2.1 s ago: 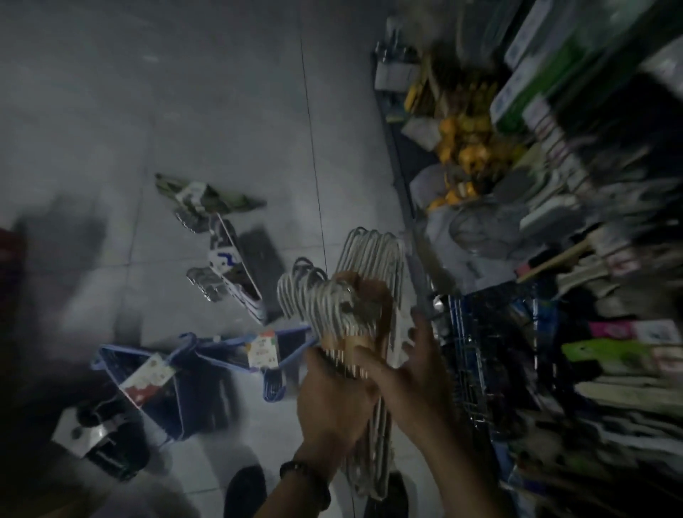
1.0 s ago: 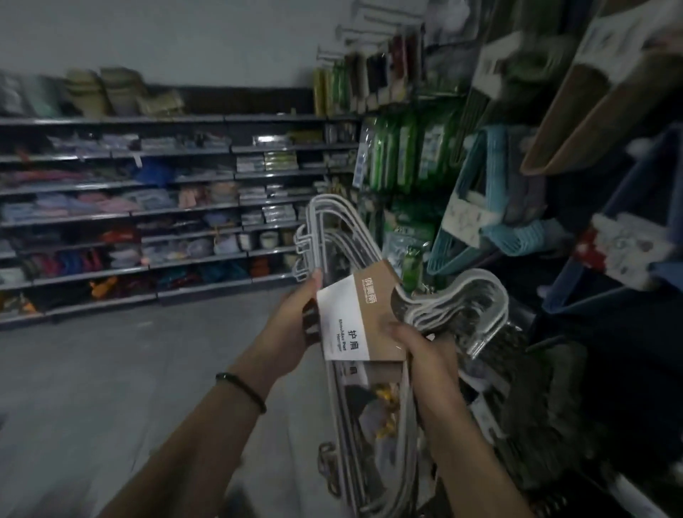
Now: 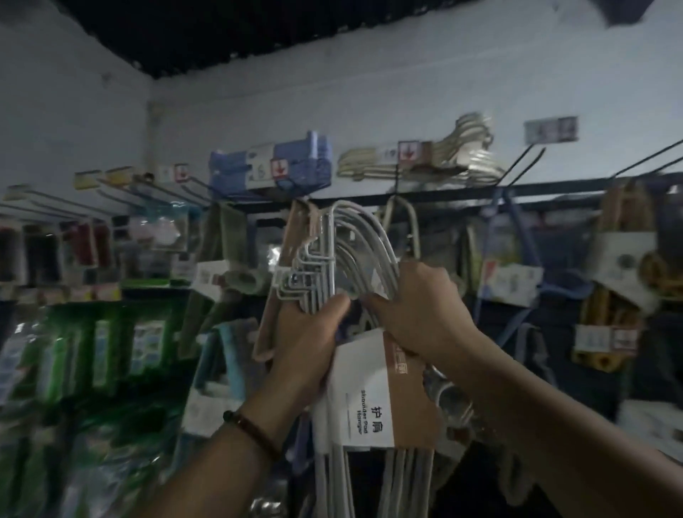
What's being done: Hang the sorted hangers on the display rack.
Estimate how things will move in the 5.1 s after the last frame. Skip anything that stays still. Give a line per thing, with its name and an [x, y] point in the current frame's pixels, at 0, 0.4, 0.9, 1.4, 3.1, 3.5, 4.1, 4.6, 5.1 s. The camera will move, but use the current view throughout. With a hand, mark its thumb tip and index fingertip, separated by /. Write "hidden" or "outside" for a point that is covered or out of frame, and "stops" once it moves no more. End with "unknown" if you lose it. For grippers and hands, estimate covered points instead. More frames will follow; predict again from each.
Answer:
white hanger pack with brown label: [379, 393] [444, 338] [451, 295] [450, 298] [407, 272] [399, 258] [400, 279] [393, 272] hidden
white hanger pack with brown label: [357, 401] [364, 362] [303, 300] [316, 319] [267, 261] [256, 263] [289, 282] [327, 300] [375, 306]
price tag marked 10: [399, 153] [399, 153] [399, 153] [399, 153] [401, 134] stops
left hand: [349, 293]/[346, 289] [401, 221]/[406, 238] [358, 215]/[355, 167] [337, 190]/[390, 157] [318, 153]/[390, 133] [325, 160]/[388, 124] [333, 167]/[386, 134] [344, 175]/[381, 141] [377, 183]/[387, 135]
right hand: [364, 292]/[388, 298] [438, 238]/[446, 256] [451, 211]/[455, 221] [454, 218]/[453, 220] [414, 205]/[417, 200] [410, 206]/[413, 206] [416, 233]/[419, 237] [378, 161]/[382, 187] [388, 209]/[389, 204]

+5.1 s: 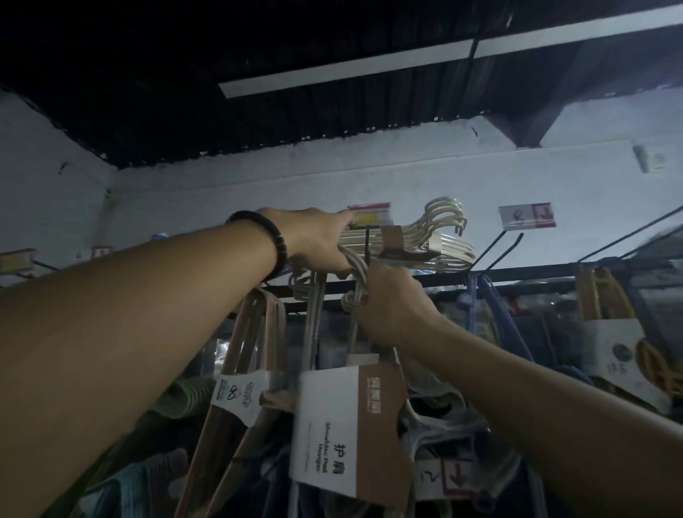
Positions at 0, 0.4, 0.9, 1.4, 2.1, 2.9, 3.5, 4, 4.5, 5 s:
white hanger pack with brown label: [350, 433] [387, 387] [368, 377] [373, 391] stops
left hand: [347, 268]/[356, 216] [319, 265]/[355, 210] [332, 272]/[353, 208] [350, 282]/[349, 216] unknown
right hand: [362, 300]/[363, 293] [398, 279]/[396, 279] [377, 291]/[378, 286] [383, 305]/[407, 287] unknown

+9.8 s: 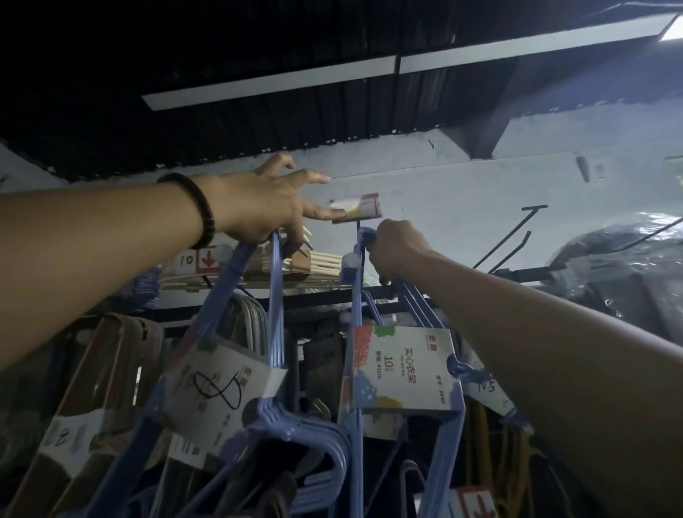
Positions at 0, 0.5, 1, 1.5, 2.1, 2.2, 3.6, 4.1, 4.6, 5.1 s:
blue hanger pack with multicolored label: [406, 368] [372, 396] [374, 407] [381, 332] [381, 332] [381, 332] hidden hidden hidden hidden
blue hanger pack with multicolored label marked 8: [219, 395] [234, 409] [261, 451] outside [295, 438] [313, 433] hidden hidden hidden hidden
left hand: [253, 244]/[276, 257] [264, 247]/[290, 268] [289, 243]/[309, 275] [311, 257]/[336, 276] unknown
right hand: [386, 255]/[387, 257] [381, 281]/[376, 283] [372, 286]/[385, 295] [328, 301]/[338, 315] [392, 256]/[396, 270] [386, 267]/[389, 278] unknown

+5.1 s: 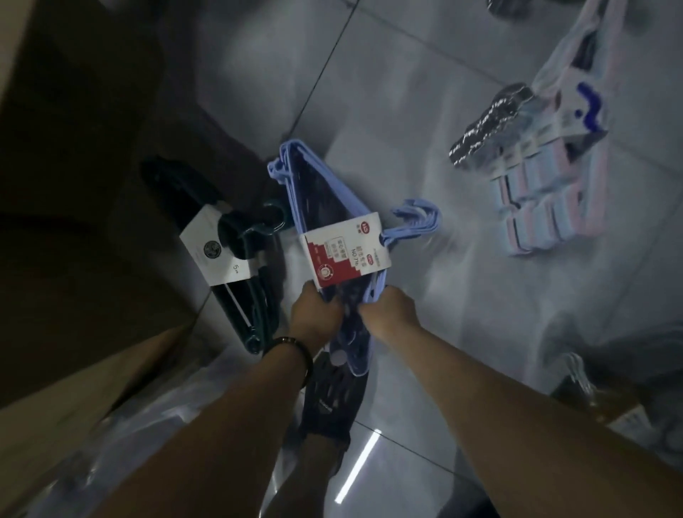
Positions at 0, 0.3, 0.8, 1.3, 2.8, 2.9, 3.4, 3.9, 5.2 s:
blue hanger pack with red and white label: [345, 249] [343, 252] [391, 241] outside hidden hidden hidden hidden hidden
blue hanger bundle with red and white labels: [341, 258] [340, 260] [383, 247] outside hidden hidden hidden hidden hidden
left hand: [342, 291]/[333, 292] [323, 304]/[330, 294] [361, 293]/[369, 284] outside/[517, 257] unknown
right hand: [362, 305]/[370, 309] [358, 305]/[364, 304] [397, 320]/[399, 312] outside unknown

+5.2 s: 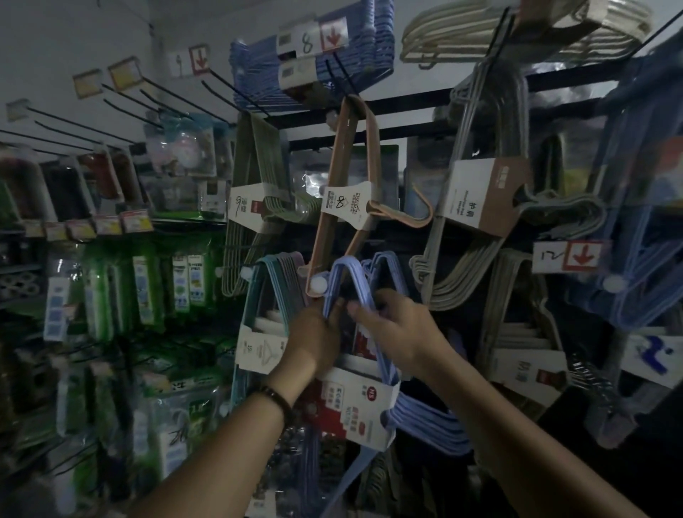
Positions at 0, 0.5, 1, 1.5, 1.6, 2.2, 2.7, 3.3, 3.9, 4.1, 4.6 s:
blue hanger bundle with red and white labels: [350, 406] [386, 383] [385, 359] [380, 357] [380, 357] hidden hidden hidden hidden hidden hidden
left hand: [341, 299]/[344, 324] [376, 322]/[365, 312] [354, 363]/[344, 368] [312, 489]/[310, 491] outside unknown
right hand: [349, 307]/[365, 315] [402, 304]/[404, 286] [393, 303]/[400, 300] [384, 364]/[382, 344] [351, 421]/[347, 410] outside outside outside unknown

